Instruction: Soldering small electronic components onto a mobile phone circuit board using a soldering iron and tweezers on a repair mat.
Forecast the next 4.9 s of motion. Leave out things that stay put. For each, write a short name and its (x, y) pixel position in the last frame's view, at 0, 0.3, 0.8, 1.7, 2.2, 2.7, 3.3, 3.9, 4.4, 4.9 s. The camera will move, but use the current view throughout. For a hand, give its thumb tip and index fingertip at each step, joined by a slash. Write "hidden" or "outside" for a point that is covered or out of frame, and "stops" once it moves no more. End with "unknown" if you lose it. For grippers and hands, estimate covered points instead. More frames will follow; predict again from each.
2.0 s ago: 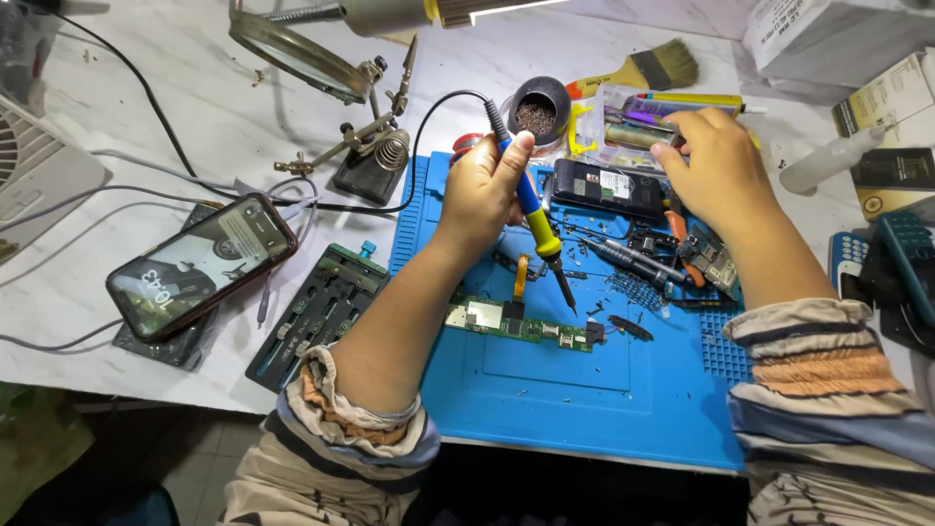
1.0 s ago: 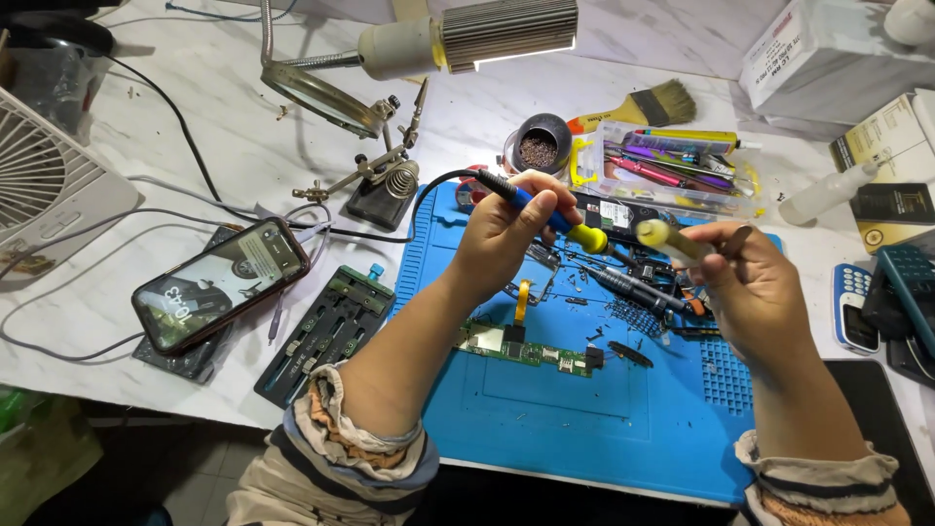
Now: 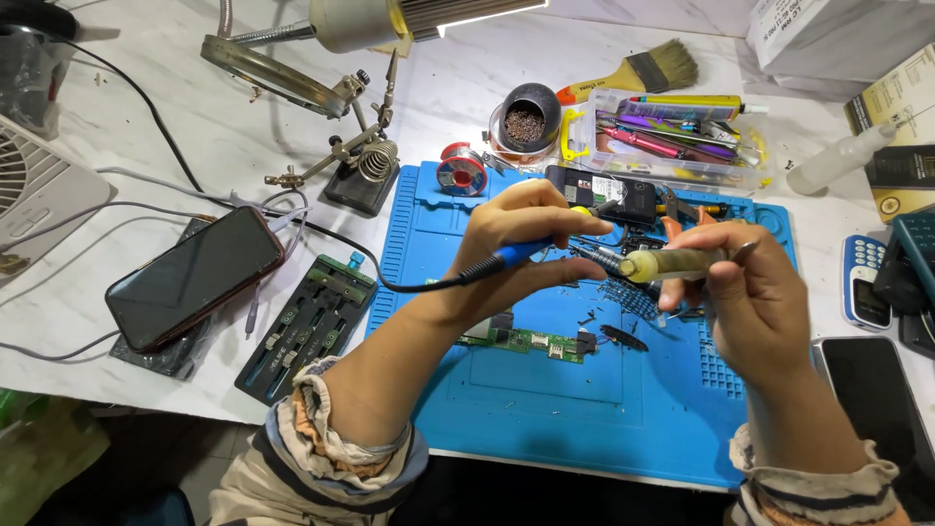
blue and yellow soldering iron: (544, 240) (548, 260) (538, 257) (521, 260) (520, 265) (525, 272) (519, 268) (524, 269) stops
yellowish flux syringe: (672, 264) (605, 269) (597, 243) (583, 237) (593, 239) (600, 252) (591, 246) (596, 242) (598, 243) (590, 240)
curved metal tweezers: (735, 256) (665, 282) (735, 286) (715, 348) (695, 335) (728, 307) (702, 334) (647, 337) (629, 344) (697, 340)
left hand: (602, 277)/(606, 228) (611, 300)/(621, 245) (606, 263)/(608, 226) (591, 248)/(583, 220) (586, 250)/(581, 222) (588, 265)/(585, 236) (588, 257)/(578, 235) (587, 253)/(577, 228) (583, 249)/(567, 232) (593, 254)/(567, 230)
right hand: (726, 268)/(686, 249) (653, 302)/(637, 275) (743, 280)/(713, 267) (684, 330)/(710, 352) (671, 319)/(698, 338) (687, 287)/(721, 320) (677, 325)/(704, 341) (633, 369)/(635, 344) (614, 352)/(619, 354) (673, 320)/(701, 332)

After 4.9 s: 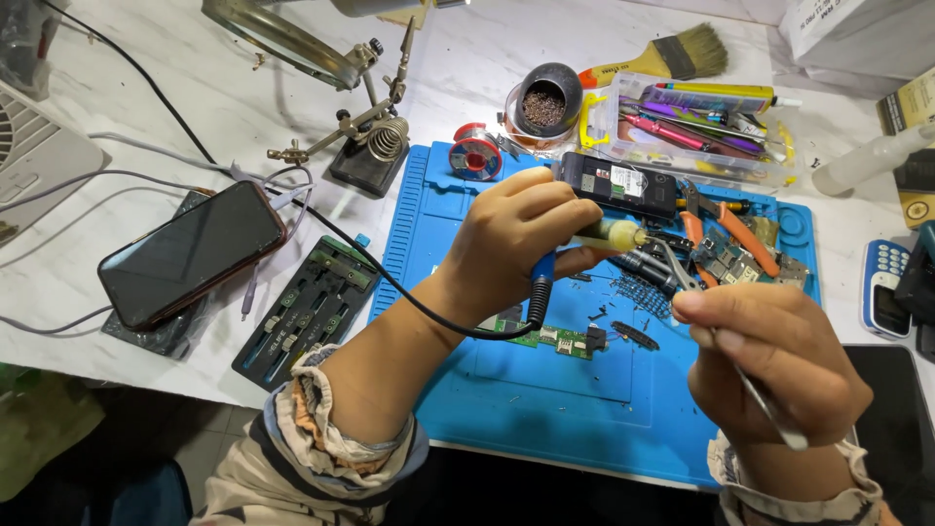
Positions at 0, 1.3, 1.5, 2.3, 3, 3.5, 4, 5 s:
blue and yellow soldering iron: (546, 263) (570, 203) (553, 205) (544, 222) stops
yellowish flux syringe: (609, 234) (597, 285) stops
curved metal tweezers: (728, 348) (821, 259) (808, 262) (629, 316) stops
left hand: (617, 250)/(591, 222) (557, 161)/(554, 157) (540, 145)/(542, 154) (547, 158)/(553, 160) (556, 165)/(561, 171) (551, 161)/(560, 161) (556, 165)/(561, 169) (555, 166)/(560, 170)
right hand: (702, 325)/(733, 340) (882, 253)/(858, 255) (873, 262)/(838, 270) (621, 316)/(628, 318) (617, 315)/(622, 314) (621, 315)/(626, 315) stops

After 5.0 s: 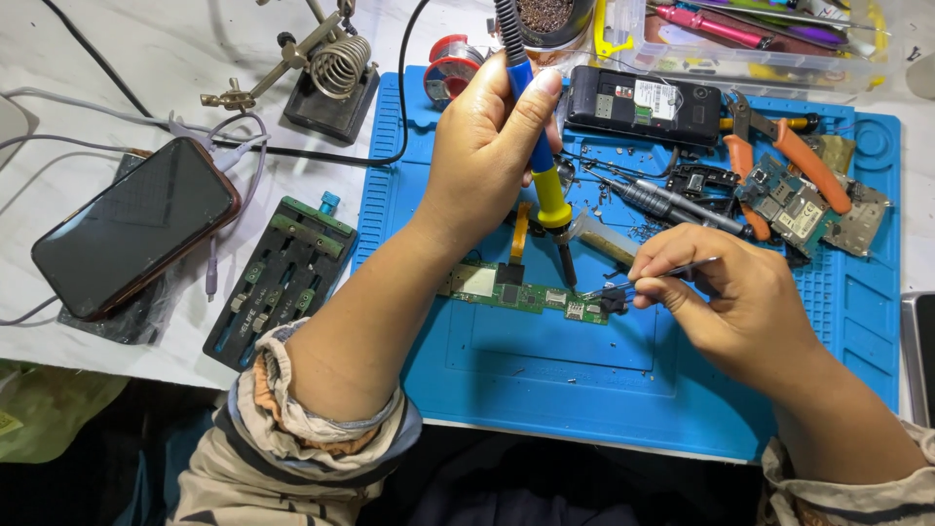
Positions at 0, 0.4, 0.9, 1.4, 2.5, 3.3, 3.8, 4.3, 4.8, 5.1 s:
left hand: (551, 85)/(561, 89) (550, 84)/(560, 92) (548, 80)/(558, 78) (541, 76)/(555, 77) (551, 84)/(560, 88) (536, 72)/(546, 86) (537, 73)/(547, 84) (542, 78)/(551, 88) stops
right hand: (642, 283)/(653, 278) (648, 277)/(658, 273) (637, 279)/(646, 271) (636, 281)/(645, 272) (634, 282)/(641, 278) (632, 287)/(636, 279) (636, 287)/(646, 274) (636, 287)/(640, 279) (634, 291)/(636, 283) (633, 293)/(633, 282)

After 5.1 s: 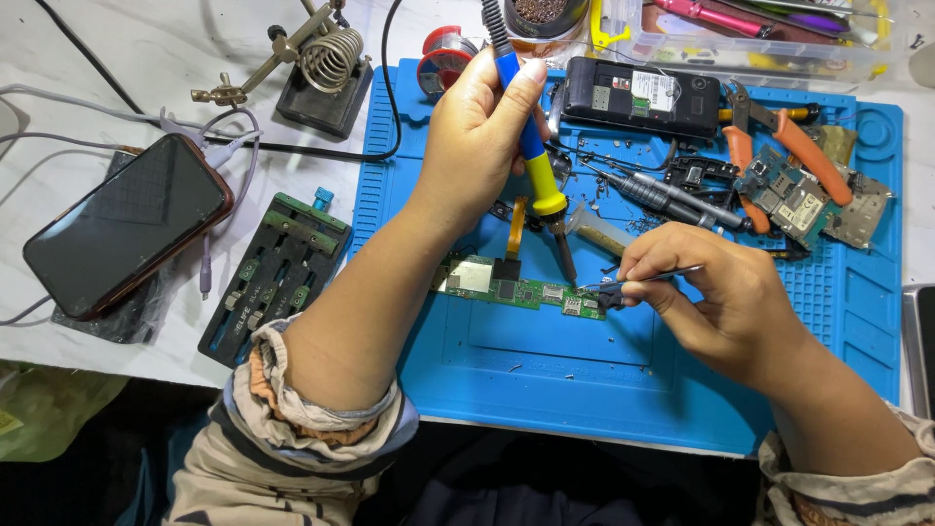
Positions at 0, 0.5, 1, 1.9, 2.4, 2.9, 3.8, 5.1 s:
left hand: (537, 72)/(546, 79) (536, 73)/(546, 80) (535, 74)/(530, 96) (537, 75)/(536, 93) (539, 77)/(537, 95) (536, 74)/(538, 89) (535, 73)/(537, 85) (539, 78)/(537, 92)

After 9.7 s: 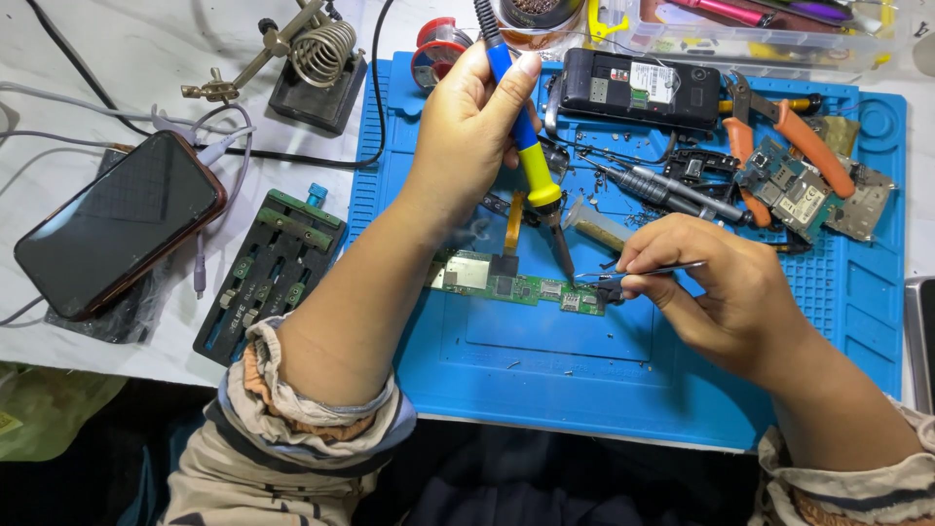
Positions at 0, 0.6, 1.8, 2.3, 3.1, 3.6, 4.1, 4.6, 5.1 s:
curved metal tweezers: (640, 272) (642, 268) (645, 268) (642, 273) (645, 287) (645, 284) (647, 284) (664, 276) (672, 263)
right hand: (630, 281)/(634, 269) (635, 275)/(639, 267) (635, 277)/(639, 265) (631, 283)/(639, 270) (625, 296)/(632, 284) (625, 294)/(635, 282) (626, 294)/(638, 281) (646, 283)/(659, 278) (651, 277)/(665, 264)

